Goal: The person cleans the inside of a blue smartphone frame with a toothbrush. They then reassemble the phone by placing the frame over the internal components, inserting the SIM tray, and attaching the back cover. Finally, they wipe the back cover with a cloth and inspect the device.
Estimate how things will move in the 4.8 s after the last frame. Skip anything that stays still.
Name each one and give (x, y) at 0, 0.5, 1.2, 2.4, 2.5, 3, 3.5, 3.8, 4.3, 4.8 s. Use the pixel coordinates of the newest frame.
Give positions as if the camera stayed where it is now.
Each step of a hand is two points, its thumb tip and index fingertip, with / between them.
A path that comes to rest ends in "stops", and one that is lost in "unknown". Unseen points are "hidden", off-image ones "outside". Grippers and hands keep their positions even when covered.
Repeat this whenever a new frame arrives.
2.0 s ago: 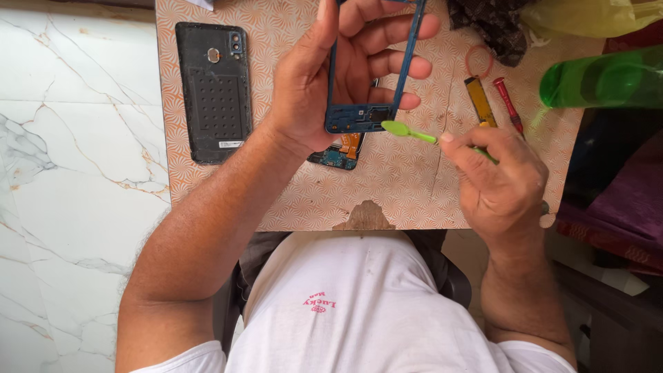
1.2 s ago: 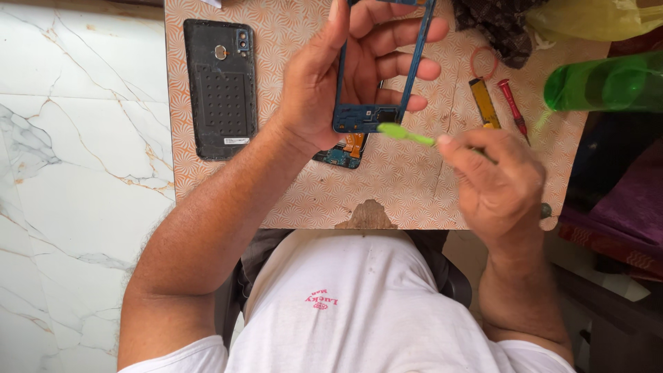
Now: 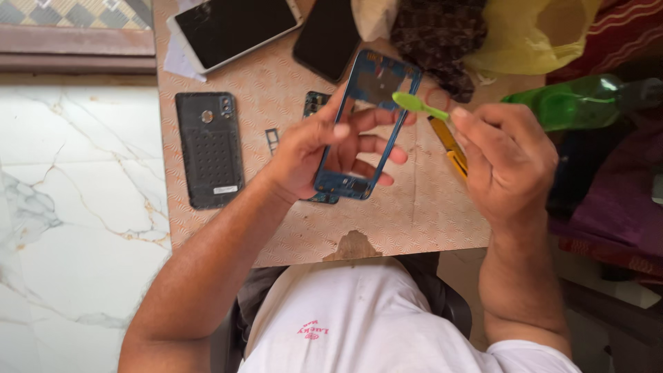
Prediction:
blue smartphone frame: (368, 126) (358, 150) (359, 150) (365, 155) (365, 156) (365, 157) (366, 160) (367, 162) (370, 170) (366, 170)
green toothbrush: (461, 122) (416, 116) (456, 119) (446, 155) (459, 149) (465, 144) (449, 129) (450, 132) (433, 133) (438, 136)
left hand: (343, 130)/(381, 69) (355, 163)/(378, 72) (360, 169)/(384, 78) (362, 179)/(393, 91) (360, 181)/(394, 93) (359, 182)/(396, 96) (364, 181)/(400, 98) (366, 182)/(403, 102) (363, 137)/(410, 111) (323, 105)/(413, 116)
right hand: (459, 127)/(462, 119) (419, 124)/(411, 110) (448, 121)/(446, 112) (449, 157)/(442, 151) (457, 154)/(457, 149) (461, 146)/(462, 137) (447, 136)/(447, 126) (447, 139)/(446, 126) (430, 140)/(426, 125) (443, 139)/(433, 128)

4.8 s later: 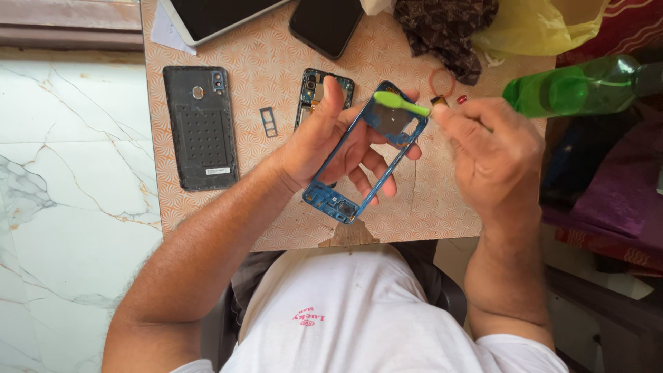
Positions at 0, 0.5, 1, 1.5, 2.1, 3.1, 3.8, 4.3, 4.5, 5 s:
green toothbrush: (443, 116) (443, 116) (433, 111) (432, 109) (452, 142) (439, 115) (448, 118) (445, 117) (452, 117) (426, 133)
left hand: (320, 81)/(417, 96) (320, 89)/(409, 88) (330, 90)/(406, 88) (339, 97)/(408, 88) (337, 94)/(402, 83) (352, 116)/(412, 96) (352, 122)/(412, 94) (357, 123)/(415, 95) (348, 114)/(411, 93) (333, 95)/(411, 95)
right hand: (448, 120)/(438, 107) (445, 126)/(441, 112) (431, 121)/(430, 104) (430, 116)/(431, 101) (451, 147)/(447, 136) (436, 120)/(437, 107) (443, 126)/(447, 115) (439, 124)/(442, 109) (444, 121)/(448, 111) (426, 139)/(420, 127)

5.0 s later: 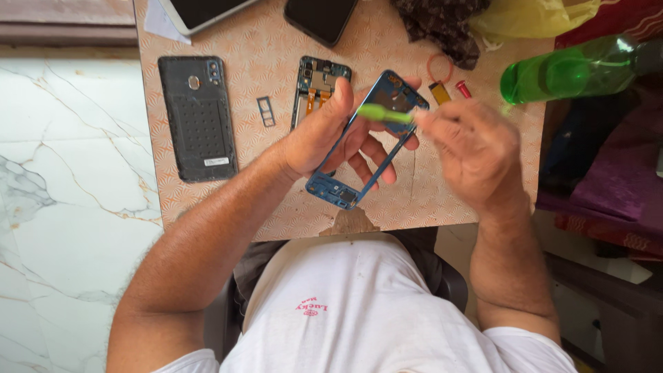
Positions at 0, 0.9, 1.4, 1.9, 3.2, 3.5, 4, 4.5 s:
blue smartphone frame: (367, 141) (363, 135) (367, 145) (356, 135) (356, 125) (357, 123) (358, 121) (353, 119)
green toothbrush: (427, 121) (451, 140) (440, 96) (452, 129) (394, 174) (402, 172) (370, 182) (373, 183)
left hand: (332, 82)/(411, 82) (332, 86)/(406, 73) (345, 92)/(414, 99) (334, 99)/(399, 103) (336, 94)/(377, 78) (340, 87)/(385, 80) (342, 76)/(383, 83) (332, 78)/(383, 81)
right hand: (427, 128)/(421, 115) (451, 146)/(445, 137) (443, 108)/(441, 96) (452, 141)/(448, 131) (402, 173)/(383, 171) (405, 171)/(392, 168) (381, 183)/(359, 177) (375, 188)/(362, 176)

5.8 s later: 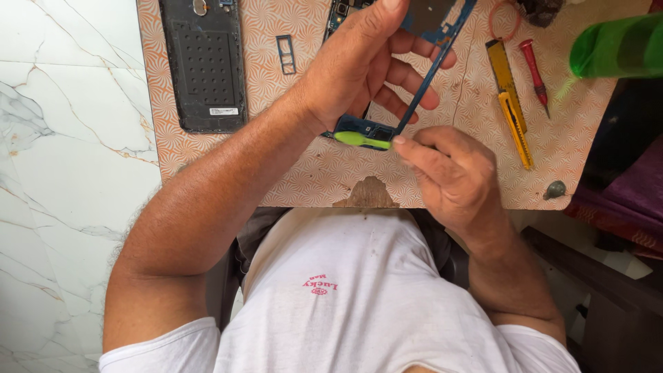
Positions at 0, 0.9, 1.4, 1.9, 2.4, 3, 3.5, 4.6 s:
blue smartphone frame: (403, 62) (406, 63) (408, 81) (408, 88) (385, 65) (387, 53) (399, 51) (413, 70)
green toothbrush: (406, 148) (437, 146) (443, 102) (491, 66) (472, 105) (446, 133) (451, 127) (531, 62)
left hand: outside/(435, 12) outside/(444, 12) outside/(458, 11) outside/(481, 14) outside/(440, 20) outside/(436, 15) outside outside
right hand: (406, 153)/(399, 141) (432, 153)/(428, 138) (457, 101)/(433, 97) (501, 66)/(486, 66) (464, 115)/(467, 100) (442, 139)/(441, 128) (453, 127)/(442, 118) (526, 66)/(535, 53)

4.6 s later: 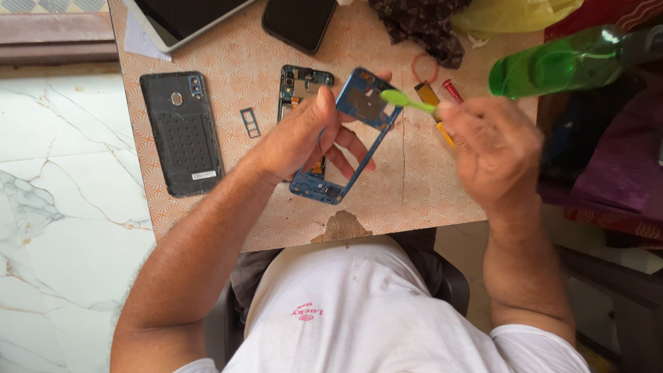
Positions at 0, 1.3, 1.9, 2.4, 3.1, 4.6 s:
blue smartphone frame: (347, 137) (350, 131) (374, 151) (375, 156) (385, 136) (365, 135)
green toothbrush: (445, 113) (473, 129) (441, 143) (445, 159) (404, 142) hidden
left hand: (317, 92)/(380, 75) (347, 111)/(374, 91) (370, 125)/(383, 101) (366, 125)/(380, 105) (340, 101)/(325, 67) (303, 183)/(264, 112)
right hand: (443, 116)/(443, 107) (468, 142)/(473, 126) (404, 161)/(410, 147) (435, 163)/(448, 165) (395, 163)/(389, 155) (325, 77)/(324, 61)

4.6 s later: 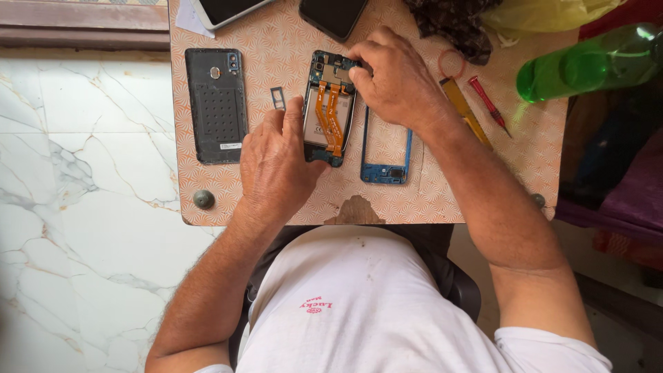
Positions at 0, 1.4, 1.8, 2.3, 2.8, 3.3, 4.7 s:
opened phone body with orange ribbon cables: (328, 109) (330, 87) (337, 95) (339, 96) (341, 100) (325, 89) (329, 102)
left hand: (324, 170)/(295, 98) (348, 100)/(344, 86) (353, 103)/(349, 92) (353, 101)/(349, 94) (357, 114)/(359, 100) (322, 89)/(354, 87) (315, 96)/(355, 113)
right hand: (353, 70)/(354, 56) (377, 80)/(364, 79) (369, 81)/(361, 84) (365, 78)/(361, 82) (372, 80)/(363, 76) (408, 71)/(414, 61) (410, 139)/(408, 118)

